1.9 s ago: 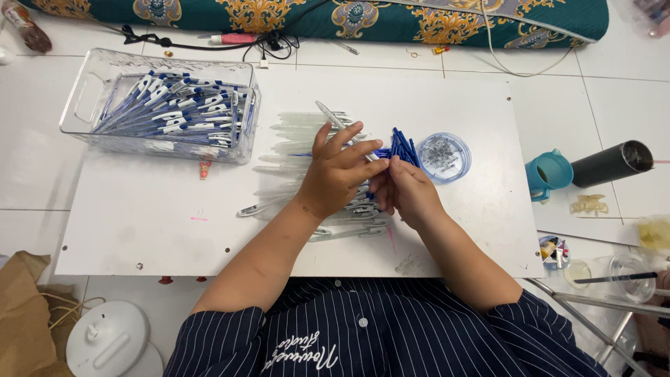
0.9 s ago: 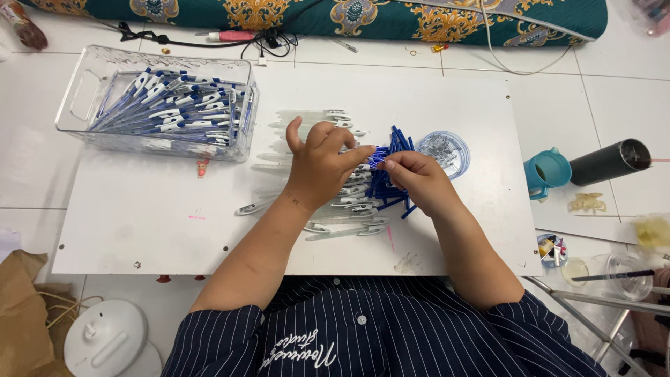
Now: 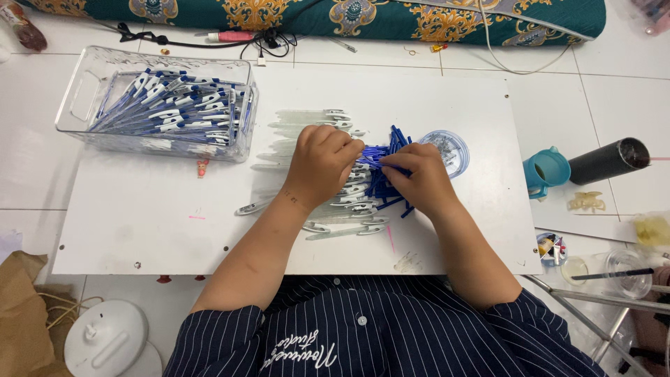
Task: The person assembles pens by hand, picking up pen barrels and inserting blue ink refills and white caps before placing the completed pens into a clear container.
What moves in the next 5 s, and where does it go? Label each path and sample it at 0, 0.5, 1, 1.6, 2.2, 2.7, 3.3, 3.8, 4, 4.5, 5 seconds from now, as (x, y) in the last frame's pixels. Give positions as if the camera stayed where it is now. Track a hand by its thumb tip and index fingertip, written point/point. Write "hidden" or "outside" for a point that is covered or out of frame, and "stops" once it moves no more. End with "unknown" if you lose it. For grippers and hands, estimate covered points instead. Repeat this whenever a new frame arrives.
left hand: (355, 151)/(359, 150) (363, 160)/(367, 159) (369, 164)/(371, 163) (375, 160)/(378, 156) (373, 160)/(377, 159) (321, 137)/(338, 122) (339, 177)/(344, 168) (327, 156)/(329, 153) (309, 138)/(309, 138) (214, 117)/(200, 104) (209, 116)/(216, 109)
right hand: (384, 169)/(380, 159) (373, 170)/(371, 163) (376, 166)/(375, 163) (387, 161)/(381, 159) (398, 155)/(393, 152) (448, 135)/(441, 133) (437, 132)/(431, 130) (439, 137)/(437, 132) (435, 145)/(438, 140) (442, 140)/(445, 139) (437, 151)/(440, 140)

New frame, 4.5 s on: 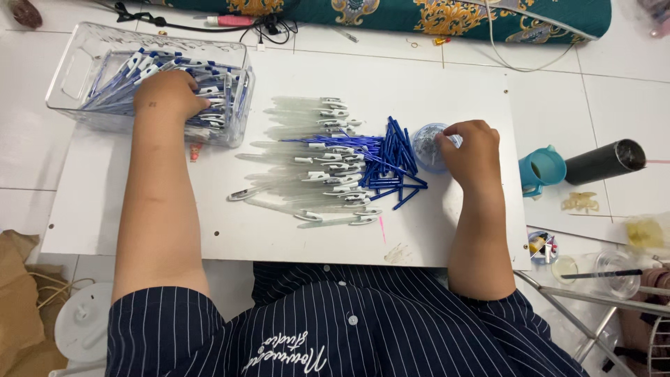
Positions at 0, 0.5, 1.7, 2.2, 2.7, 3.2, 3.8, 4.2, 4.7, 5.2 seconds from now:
clear pen barrel with white clip: hidden hidden (349, 149) (346, 152) (341, 152) (328, 141) (333, 143) (339, 144) (339, 147) hidden
dark blue pen plunger: hidden hidden hidden hidden hidden (407, 125) (388, 146) hidden hidden hidden
left hand: (209, 104)/(196, 89) (204, 102)/(211, 95) (367, 155)/(372, 142) (361, 153)/(372, 142) (355, 156)/(366, 149) (357, 144)/(365, 123) (349, 144)/(360, 142) (359, 144)/(368, 150) (373, 163)/(377, 164) (360, 151)/(364, 151)
right hand: (439, 134)/(443, 134) (434, 145)/(437, 134) (394, 154)/(387, 143) (392, 154)/(385, 149) (392, 147)/(386, 159) (431, 128)/(423, 128) (404, 158)/(392, 154) (392, 146)/(380, 142) (388, 158)/(361, 169) (384, 158)/(376, 170)

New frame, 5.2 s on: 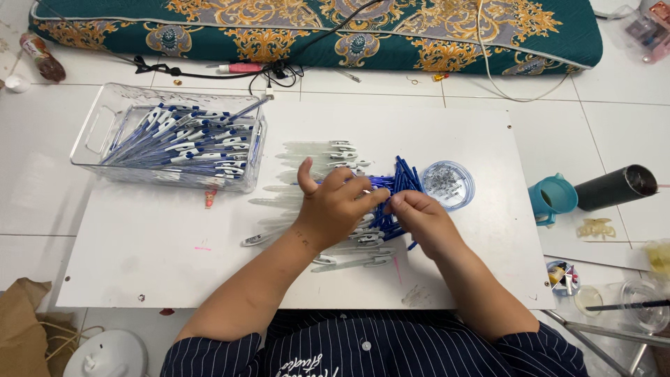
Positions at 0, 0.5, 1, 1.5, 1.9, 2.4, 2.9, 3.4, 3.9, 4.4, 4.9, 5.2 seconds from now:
clear pen barrel with white clip: hidden hidden hidden hidden hidden hidden hidden (379, 170) (349, 160) hidden hidden hidden
left hand: (374, 194)/(378, 195) (375, 198)/(376, 193) (369, 192)/(367, 192) (364, 189)/(363, 189) (363, 184)/(361, 185) (372, 196)/(371, 195) (387, 194)/(385, 195) (411, 190)/(405, 202) (392, 190)/(389, 186) (338, 189)/(362, 173) (348, 204)/(360, 192) (347, 205)/(353, 193)
right hand: (397, 198)/(390, 211) (390, 200)/(387, 205) (403, 195)/(398, 197) (412, 191)/(411, 195) (405, 190)/(406, 187) (394, 198)/(392, 193) (408, 187)/(392, 194) (433, 182)/(398, 195) (425, 178)/(404, 192) (441, 188)/(426, 174) (432, 181)/(421, 173) (457, 170)/(452, 160)

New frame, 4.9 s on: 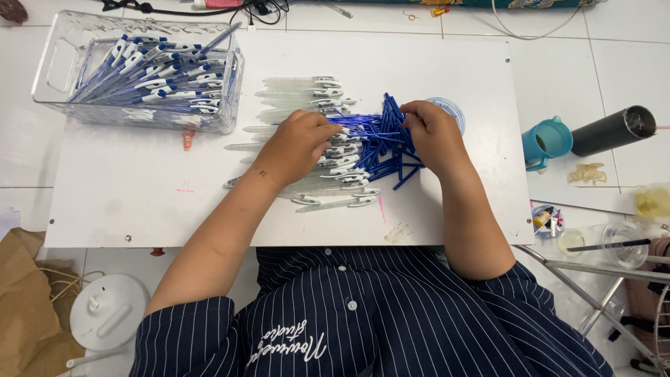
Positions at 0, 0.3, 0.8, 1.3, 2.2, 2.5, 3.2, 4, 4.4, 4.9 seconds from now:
clear pen barrel with white clip: (211, 44) (211, 44) (211, 44) (196, 21) (341, 105) (307, 85) (296, 85) (304, 88) (292, 84) (314, 103)
dark blue pen plunger: hidden hidden hidden hidden (387, 126) (401, 108) (393, 133) hidden hidden hidden
thin blue ink refill: hidden hidden hidden hidden (324, 98) (349, 94) (331, 96) (360, 108) (373, 106) (358, 118)
left hand: (326, 142)/(338, 130) (324, 144)/(330, 131) (187, 40)/(187, 24) (199, 27)/(191, 31) (347, 105)/(345, 103) (307, 81)/(305, 79) (299, 80)/(295, 79) (308, 85)/(304, 81) (291, 80)/(291, 75) (334, 95)/(335, 103)
right hand: (413, 117)/(402, 108) (440, 104)/(436, 94) (432, 112)/(435, 101) (436, 106)/(433, 102) (388, 119)/(378, 135) (425, 108)/(416, 118) (399, 138)/(396, 127) (398, 121)/(389, 124) (406, 116)/(398, 120) (387, 119)/(380, 123)

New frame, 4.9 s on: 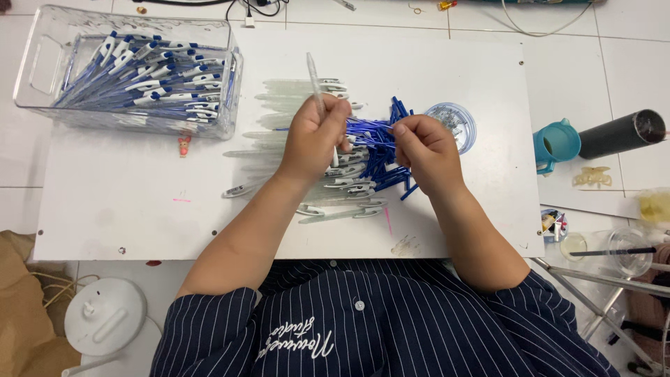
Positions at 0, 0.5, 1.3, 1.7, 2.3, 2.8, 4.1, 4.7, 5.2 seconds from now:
clear pen barrel with white clip: (322, 109) (296, 93) (362, 154) hidden hidden hidden hidden hidden hidden
clear pen barrel with white clip: hidden hidden hidden hidden hidden hidden (351, 131) (339, 111) (322, 97)
thin blue ink refill: (368, 124) (351, 124) hidden hidden hidden hidden hidden hidden hidden
dark blue pen plunger: hidden hidden hidden hidden hidden hidden (397, 124) (419, 99) (414, 119)
left hand: (345, 101)/(345, 109) (313, 83)/(316, 91) (376, 170)/(364, 146) (343, 175)/(344, 166) (187, 55)/(190, 28) (152, 52)/(158, 54) (363, 135)/(374, 120) (354, 121)/(359, 100) (325, 105)/(362, 91)
right hand: (400, 125)/(392, 129) (372, 132)/(371, 122) (418, 120)/(418, 117) (451, 123)/(452, 112) (452, 118)/(451, 112) (452, 116)/(453, 107) (405, 117)/(398, 120) (452, 91)/(440, 106) (423, 114)/(412, 113)

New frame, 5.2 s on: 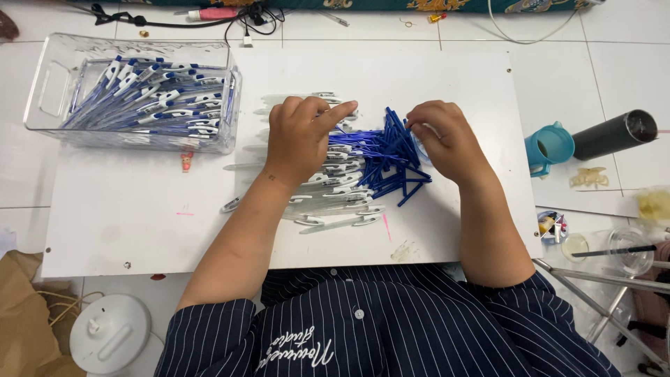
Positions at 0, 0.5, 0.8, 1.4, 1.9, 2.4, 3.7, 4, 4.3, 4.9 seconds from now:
clear pen barrel with white clip: (316, 111) (332, 126) (342, 141) (318, 126) (303, 104) (307, 112) hidden hidden hidden hidden
thin blue ink refill: hidden hidden hidden (374, 134) (379, 125) (352, 137) hidden hidden hidden hidden
left hand: (319, 118)/(355, 104) (341, 130)/(368, 128) (369, 146)/(377, 156) (340, 125)/(358, 130) (317, 114)/(343, 104) (322, 114)/(350, 109) (330, 175)/(339, 163) (333, 180)/(341, 171) (292, 140)/(296, 138) (179, 114)/(174, 99)
right hand: (415, 123)/(404, 122) (402, 118)/(389, 122) (394, 128)/(368, 148) (394, 135)/(392, 144) (404, 131)/(401, 138) (365, 139)/(369, 129) (432, 116)/(430, 111) (434, 125)/(431, 116) (445, 113)/(443, 111) (426, 126)/(424, 128)

